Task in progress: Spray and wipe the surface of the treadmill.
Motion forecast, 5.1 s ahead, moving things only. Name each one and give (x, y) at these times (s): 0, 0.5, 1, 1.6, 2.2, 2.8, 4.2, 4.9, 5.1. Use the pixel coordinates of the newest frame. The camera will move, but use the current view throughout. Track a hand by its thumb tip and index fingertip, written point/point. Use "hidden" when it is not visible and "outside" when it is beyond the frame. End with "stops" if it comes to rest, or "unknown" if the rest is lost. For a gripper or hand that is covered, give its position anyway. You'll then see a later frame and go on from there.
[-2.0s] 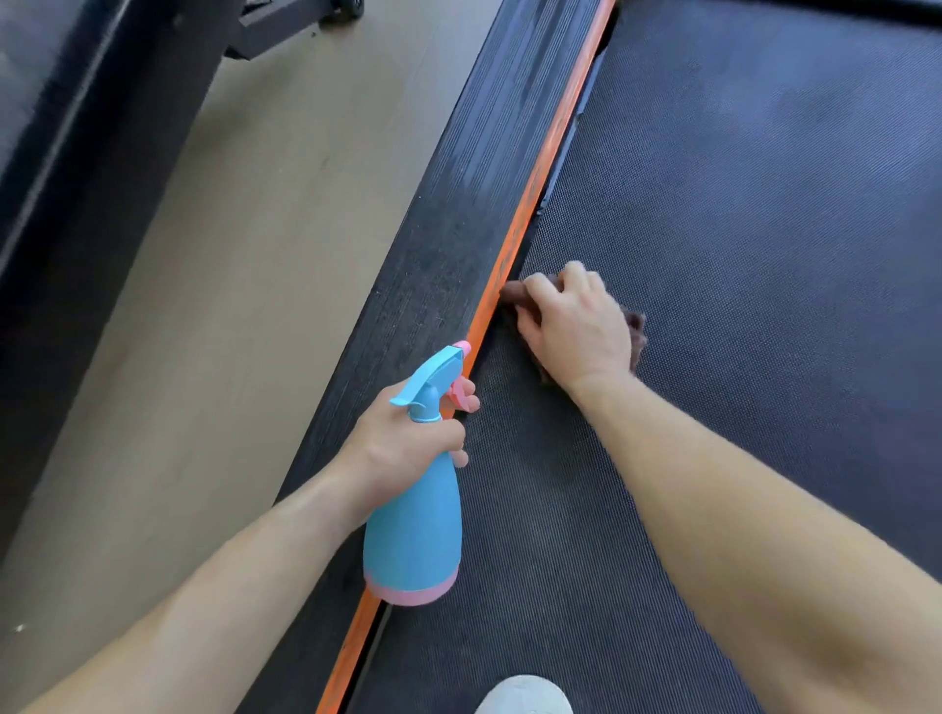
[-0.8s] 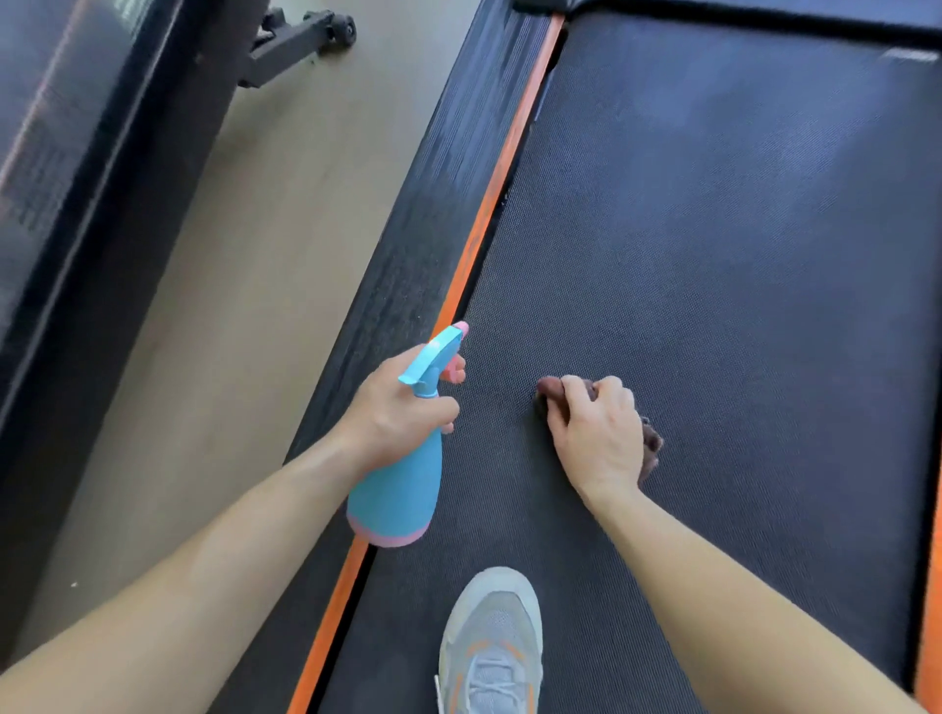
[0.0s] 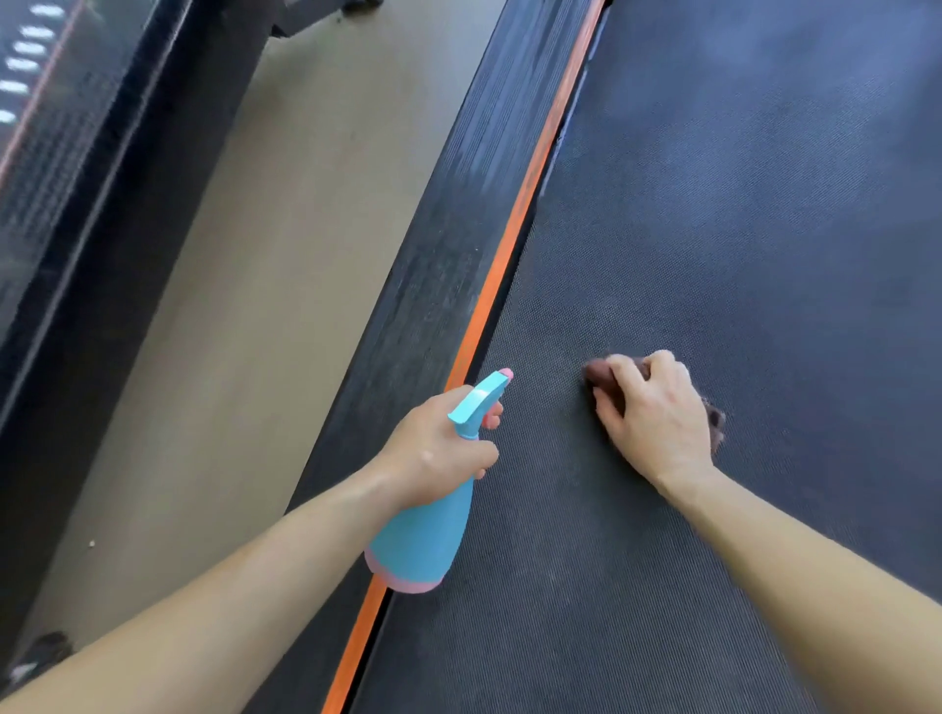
blue and pink spray bottle: (430, 501) (430, 564) (407, 594) (402, 537) (400, 533) (400, 540) (646, 577) (703, 626) (716, 623)
brown cleaning cloth: (653, 403) (648, 464) (611, 414) (549, 403) (545, 367) (575, 328) (823, 638) outside outside
left hand: (485, 455)/(507, 413) (474, 518)/(493, 485) (451, 544)/(467, 513) (436, 495)/(459, 432) (435, 480)/(456, 414) (435, 490)/(459, 440) (721, 563)/(760, 530) (778, 627)/(810, 618) (790, 625)/(809, 621)
right hand: (602, 387)/(619, 371) (596, 451)/(610, 433) (561, 390)/(579, 374) (501, 403)/(513, 385) (498, 358)/(518, 345) (528, 322)/(551, 305) (772, 589)/(781, 582) (825, 680)/(842, 676) (821, 705)/(839, 697)

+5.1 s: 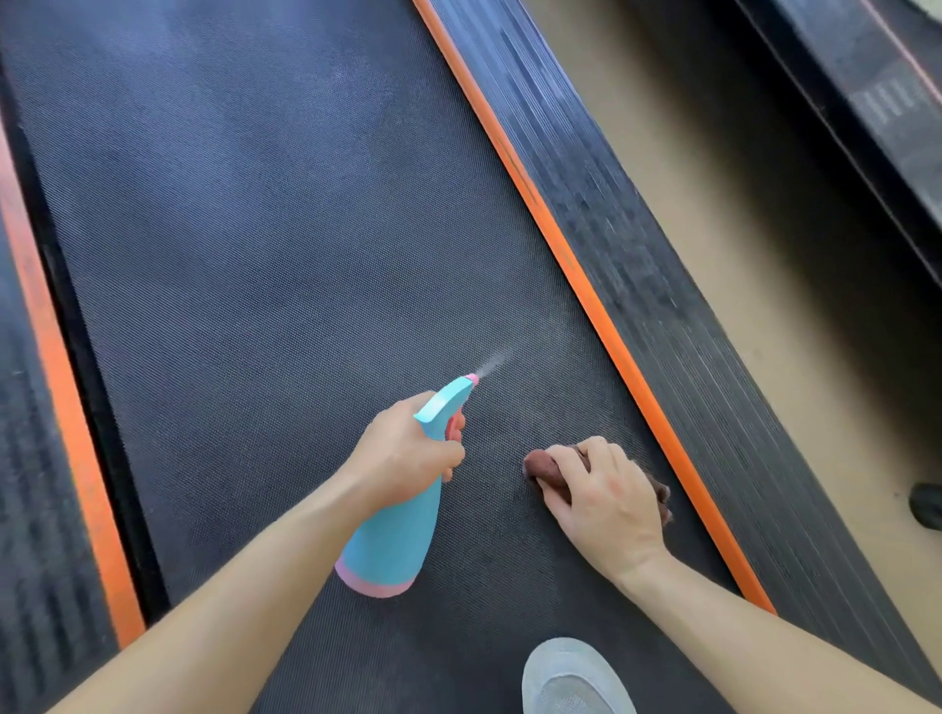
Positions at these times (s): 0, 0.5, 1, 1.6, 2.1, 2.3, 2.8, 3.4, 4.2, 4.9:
blue and pink spray bottle: (400, 506) (340, 508) (325, 478) (326, 481) (317, 488) (315, 503) (429, 475) (404, 470) (361, 456) (333, 487)
brown cleaning cloth: (596, 483) (517, 311) (512, 370) (502, 346) (485, 393) (464, 317) (596, 478) (557, 354) (535, 268) (505, 309)
left hand: (449, 457)/(456, 443) (391, 468)/(412, 421) (373, 437)/(394, 398) (369, 433)/(387, 393) (367, 436)/(377, 411) (369, 449)/(381, 417) (477, 429)/(488, 412) (456, 430)/(474, 405) (402, 417)/(428, 366) (382, 447)/(400, 413)
right hand: (546, 475)/(558, 457) (474, 292)/(493, 280) (461, 364)/(476, 350) (448, 338)/(467, 323) (435, 401)/(446, 382) (413, 311)/(433, 294) (550, 469)/(559, 451) (520, 330)/(537, 317) (515, 249)/(521, 239) (461, 296)/(481, 281)

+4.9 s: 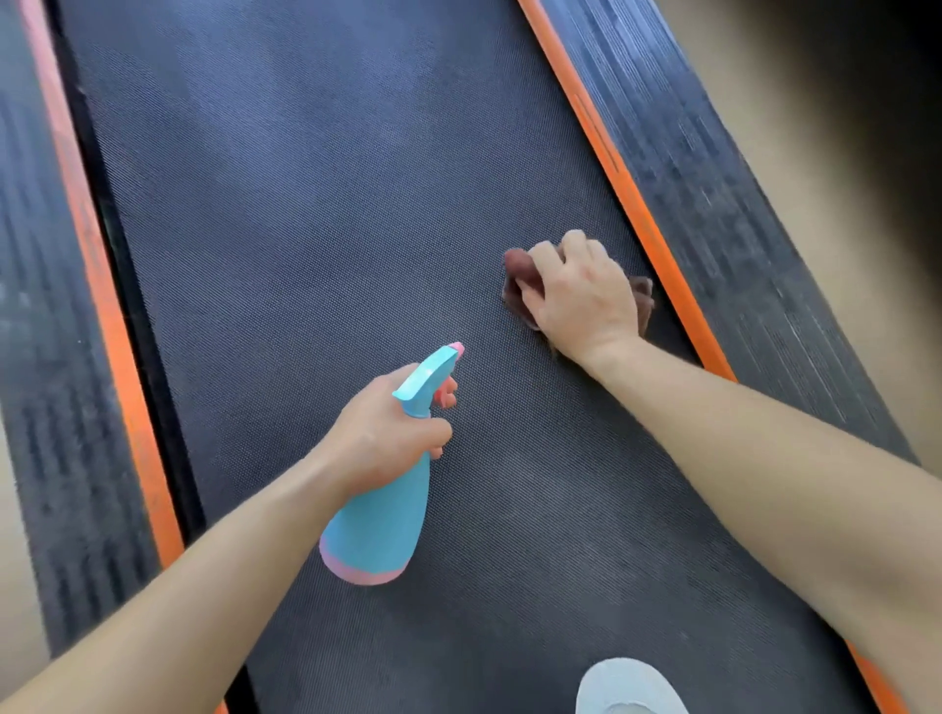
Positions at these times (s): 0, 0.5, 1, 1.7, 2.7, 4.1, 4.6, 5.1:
blue and pink spray bottle: (386, 484) (379, 509) (314, 541) (278, 551) (354, 455) outside outside outside
brown cleaning cloth: (575, 293) (572, 310) (505, 317) (446, 330) (584, 452) (483, 544) (477, 599) (467, 605)
left hand: (439, 445)/(458, 407) (433, 461)/(450, 424) (365, 483)/(386, 440) (320, 494)/(349, 426) (387, 401)/(399, 323) outside outside outside
right hand: (526, 277)/(549, 261) (520, 293)/(544, 283) (448, 301)/(469, 285) (393, 338)/(413, 317) (520, 460)/(540, 433) (422, 563)/(443, 534) (420, 632)/(429, 590) (410, 636)/(417, 592)

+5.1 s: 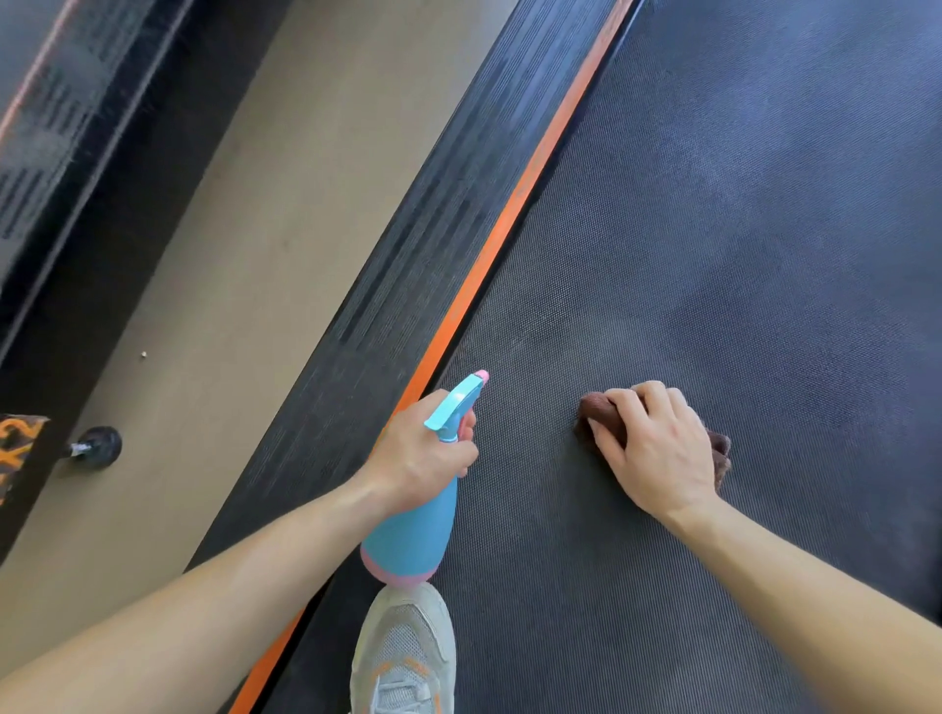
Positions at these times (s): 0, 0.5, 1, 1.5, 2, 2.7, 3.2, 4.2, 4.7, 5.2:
blue and pink spray bottle: (419, 496) (398, 465) (391, 455) (388, 446) (384, 448) (397, 431) (431, 453) (501, 497) (496, 448) (468, 438)
brown cleaning cloth: (652, 437) (553, 331) (569, 300) (547, 299) (538, 308) (532, 366) (592, 463) (738, 440) (653, 418) (602, 420)
left hand: (461, 449)/(469, 431) (439, 428)/(454, 376) (429, 419)/(447, 370) (425, 410)/(443, 372) (420, 409)/(432, 367) (431, 392)/(448, 345) (479, 424)/(501, 374) (561, 479)/(578, 456) (549, 430)/(579, 380) (510, 411)/(545, 358)
right hand: (596, 416)/(612, 401) (505, 321)/(529, 314) (523, 288)/(547, 274) (502, 285)/(525, 279) (493, 299)/(510, 289) (493, 384)/(496, 364) (548, 476)/(549, 449) (688, 408)/(708, 401) (602, 413)/(618, 396) (555, 430)/(564, 408)

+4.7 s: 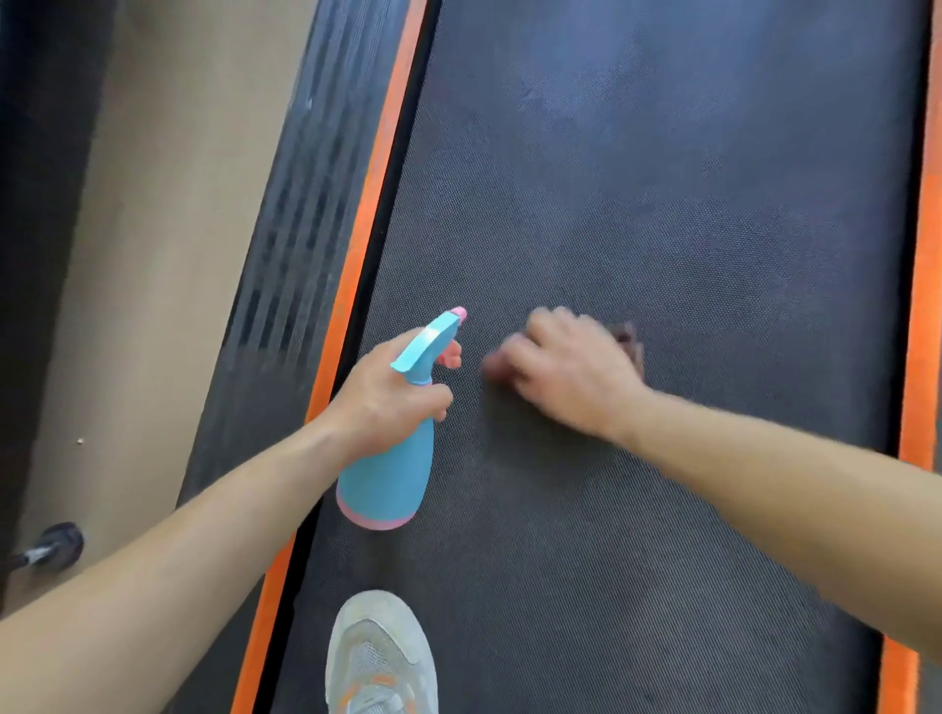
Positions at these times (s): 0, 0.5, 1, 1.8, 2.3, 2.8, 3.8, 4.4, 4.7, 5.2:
blue and pink spray bottle: (395, 439) (366, 437) (358, 450) (431, 453) (544, 438) (603, 478) (591, 463) (605, 434) (603, 416) (594, 395)
brown cleaning cloth: (564, 362) (516, 378) (526, 397) (684, 337) (779, 449) (753, 508) (821, 476) (827, 478) (824, 491) (808, 409)
left hand: (443, 405)/(467, 346) (404, 397)/(428, 333) (400, 413)/(421, 357) (486, 424)/(517, 376) (606, 427)/(640, 391) (682, 482)/(710, 447) (666, 472)/(690, 457) (674, 441)/(713, 424) (675, 430)/(708, 410) (666, 396)/(714, 372)
right hand: (513, 372)/(525, 350) (472, 402)/(475, 378) (485, 422)/(488, 395) (630, 319)/(654, 308) (720, 417)/(737, 406) (695, 487)/(713, 466) (772, 426)/(794, 420) (779, 436)/(800, 431) (777, 449)/(811, 444) (759, 374)/(786, 370)

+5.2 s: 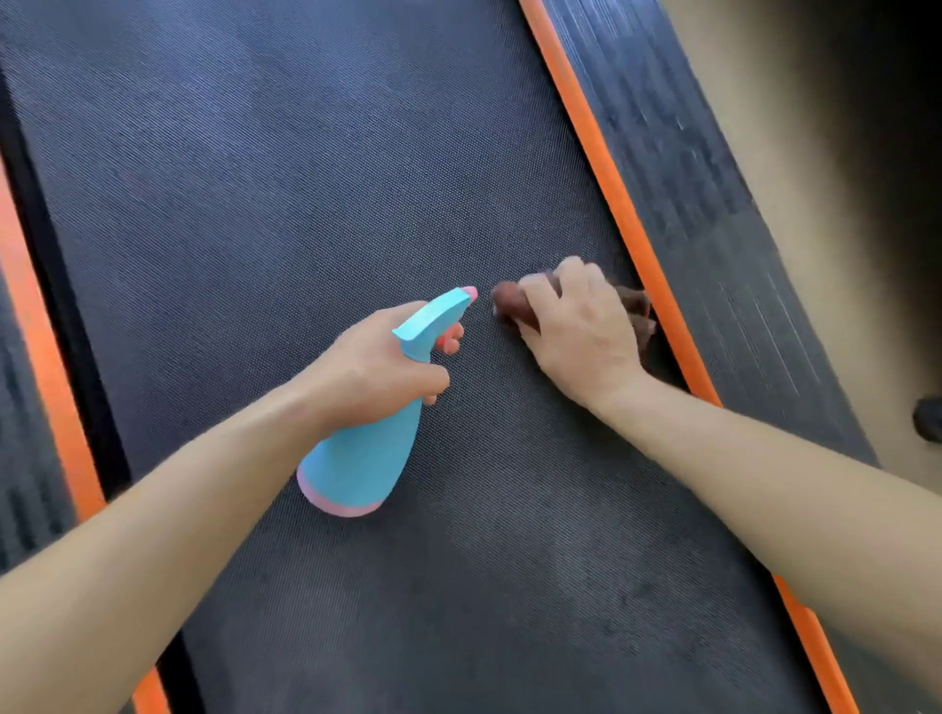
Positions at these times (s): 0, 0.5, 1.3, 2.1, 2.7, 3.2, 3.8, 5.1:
blue and pink spray bottle: (372, 423) (359, 413) (419, 389) (427, 406) (451, 447) outside outside outside
brown cleaning cloth: (573, 311) (543, 278) (608, 391) (621, 427) (616, 423) (701, 691) outside (376, 607)
left hand: (436, 383)/(468, 334) (422, 379)/(449, 335) (489, 362)/(520, 324) (498, 384)/(529, 349) (524, 427)/(553, 398) outside outside outside
right hand: (522, 304)/(541, 288) (487, 274)/(509, 255) (557, 398)/(565, 374) (565, 428)/(584, 405) (558, 418)/(581, 390) (625, 681)/(646, 624) outside/(472, 699) (308, 630)/(321, 586)

